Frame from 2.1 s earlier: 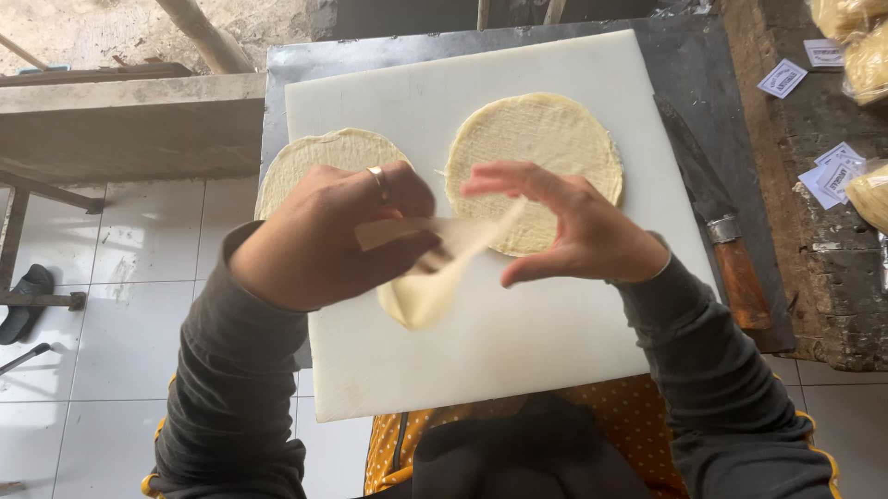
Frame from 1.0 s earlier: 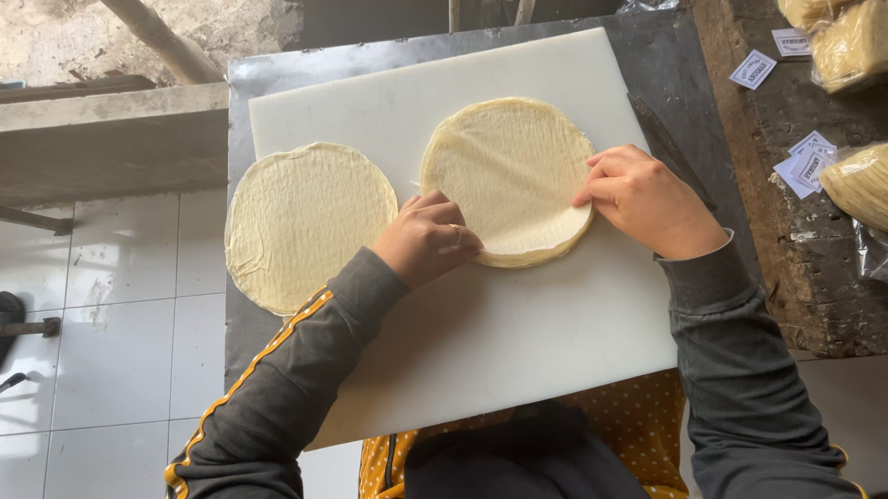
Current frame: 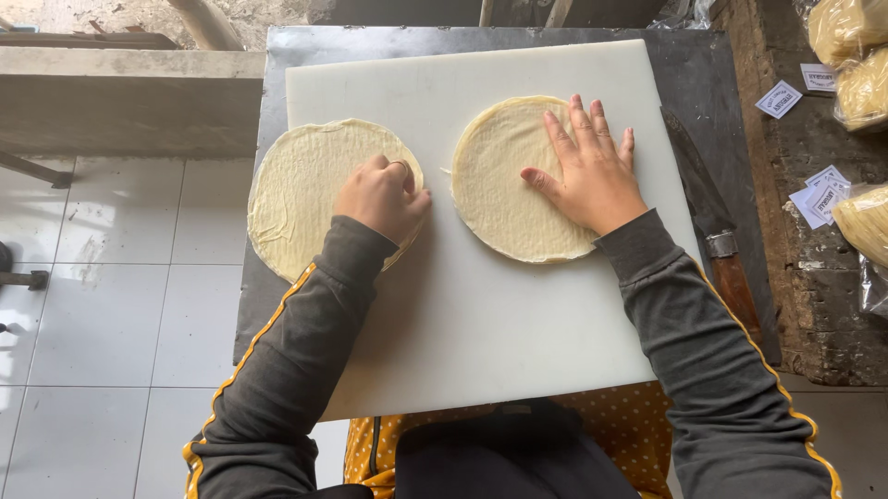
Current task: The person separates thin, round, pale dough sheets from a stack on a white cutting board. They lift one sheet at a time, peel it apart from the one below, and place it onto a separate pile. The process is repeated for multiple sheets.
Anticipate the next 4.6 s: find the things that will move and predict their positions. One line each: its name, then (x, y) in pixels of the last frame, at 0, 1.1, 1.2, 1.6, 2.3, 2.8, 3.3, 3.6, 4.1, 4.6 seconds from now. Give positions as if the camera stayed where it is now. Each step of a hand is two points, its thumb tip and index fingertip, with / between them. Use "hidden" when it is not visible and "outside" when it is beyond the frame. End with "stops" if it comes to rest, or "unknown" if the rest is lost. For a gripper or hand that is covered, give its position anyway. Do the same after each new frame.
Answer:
thin round dough sheet: hidden hidden hidden (413, 196) (415, 200) (414, 200) (413, 194) (431, 210) (437, 221) (440, 221)
thin stack of round dough sheets: (334, 200) (343, 184) (347, 185) (344, 183) (339, 187) (340, 196) (353, 197) (370, 203) (366, 216) (366, 218)
left hand: (423, 192)/(405, 190) (398, 185)/(399, 181) (403, 191)/(400, 185) (402, 188)/(389, 182) (400, 187)/(393, 173) (396, 188)/(393, 165) (365, 179)/(377, 160) (411, 200)/(397, 181) (399, 195)/(383, 153) (383, 201)/(386, 166)
right hand: (524, 174)/(549, 116) (427, 193)/(421, 191) (427, 194)/(420, 192) (432, 190)/(429, 192) (417, 198)/(414, 181) (421, 200)/(421, 186) (432, 197)/(428, 174) (413, 208)/(435, 158) (439, 169)/(443, 173) (441, 169)/(448, 178)

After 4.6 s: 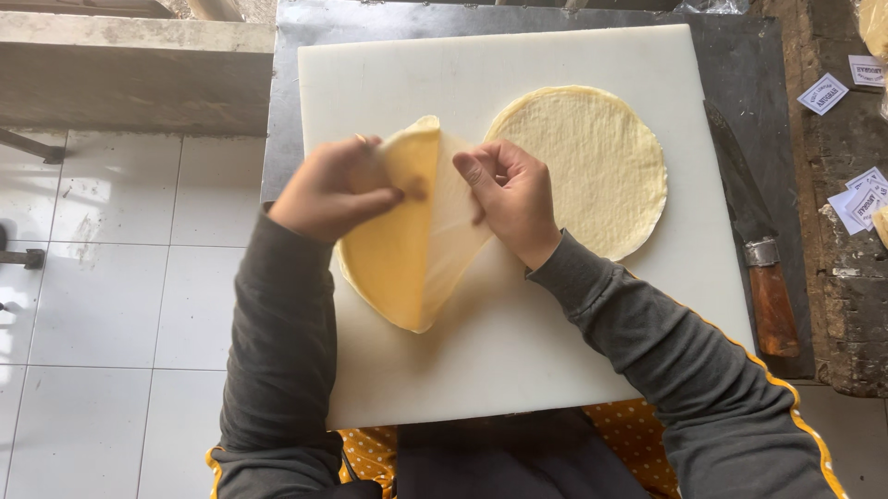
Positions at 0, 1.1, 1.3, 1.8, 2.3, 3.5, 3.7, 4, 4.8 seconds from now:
thin round dough sheet: (455, 219) (442, 198) (443, 168) (466, 181) (482, 219) (522, 186) (666, 152) (685, 218) (737, 137)
thin stack of round dough sheets: (387, 226) (359, 189) (340, 159) (367, 154) (434, 182) (288, 204) (342, 251) (408, 270) (443, 289)
left hand: (397, 198)/(400, 160) (351, 125)/(362, 122) (305, 99)/(316, 94) (334, 138)/(334, 101) (457, 190)/(422, 117) (187, 174)/(214, 156) (283, 201)/(303, 182) (385, 242)/(364, 201) (559, 156)/(559, 100)
right hand: (459, 164)/(464, 174) (468, 155)/(469, 158) (480, 146)/(481, 151) (500, 178)/(471, 151) (506, 190)/(483, 166) (572, 107)/(563, 115) (640, 99)/(621, 102) (670, 169)/(639, 171) (685, 160)/(695, 139)

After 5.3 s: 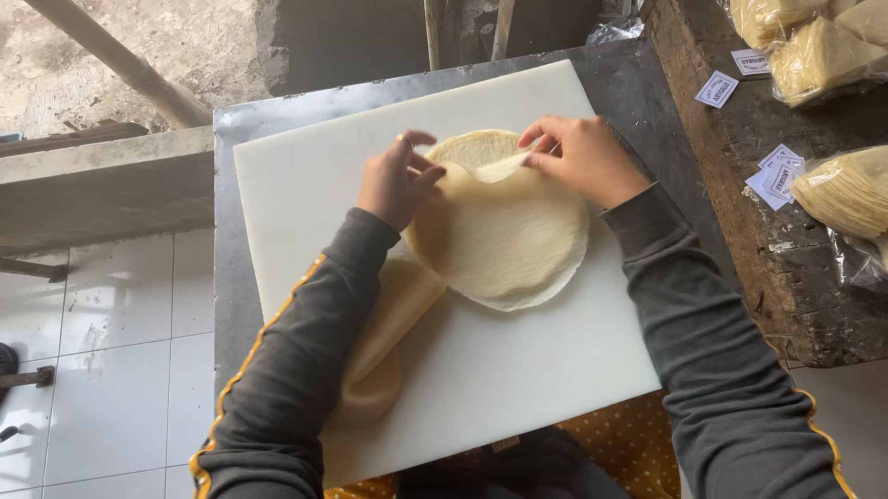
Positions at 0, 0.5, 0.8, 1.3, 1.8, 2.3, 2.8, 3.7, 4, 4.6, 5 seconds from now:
thin round dough sheet: (499, 231) (497, 217) (493, 221) (497, 197) stops
thin stack of round dough sheets: (386, 333) (386, 333) (386, 333) (386, 333) (354, 313) (452, 208) (499, 261) (495, 305) stops
left hand: (442, 168)/(431, 142) (431, 169)/(419, 142) (436, 180)/(418, 139) (435, 227)/(424, 184) (388, 286)/(381, 262) (381, 213)/(375, 191) (415, 229)/(421, 238) (463, 287)/(457, 273) (465, 279)/(451, 274) (457, 286)/(450, 278) (439, 291)/(440, 273)
right hand: (528, 156)/(524, 138) (527, 151)/(532, 130) (536, 177)/(538, 145) (513, 211)/(511, 159) (464, 268)/(443, 197) (514, 185)/(504, 155) (526, 198)/(517, 187) (471, 269)/(467, 251) (470, 269)/(467, 251) (465, 275)/(467, 254) (472, 281)/(473, 258)

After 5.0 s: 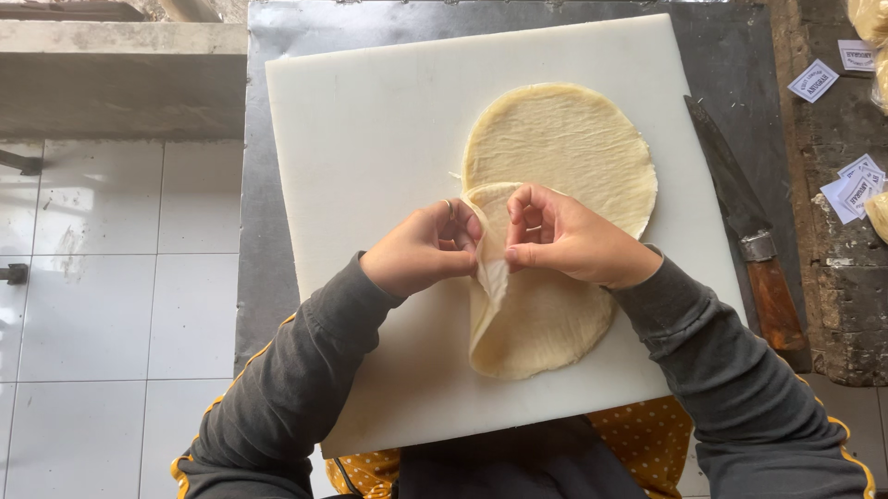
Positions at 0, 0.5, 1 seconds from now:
thin stack of round dough sheets: (536, 287) (536, 285) (516, 283)
left hand: (473, 260)/(475, 241) (473, 255)/(464, 255) (465, 256)/(480, 238)
right hand: (512, 255)/(516, 229) (527, 252)/(494, 243) (540, 256)/(513, 243)

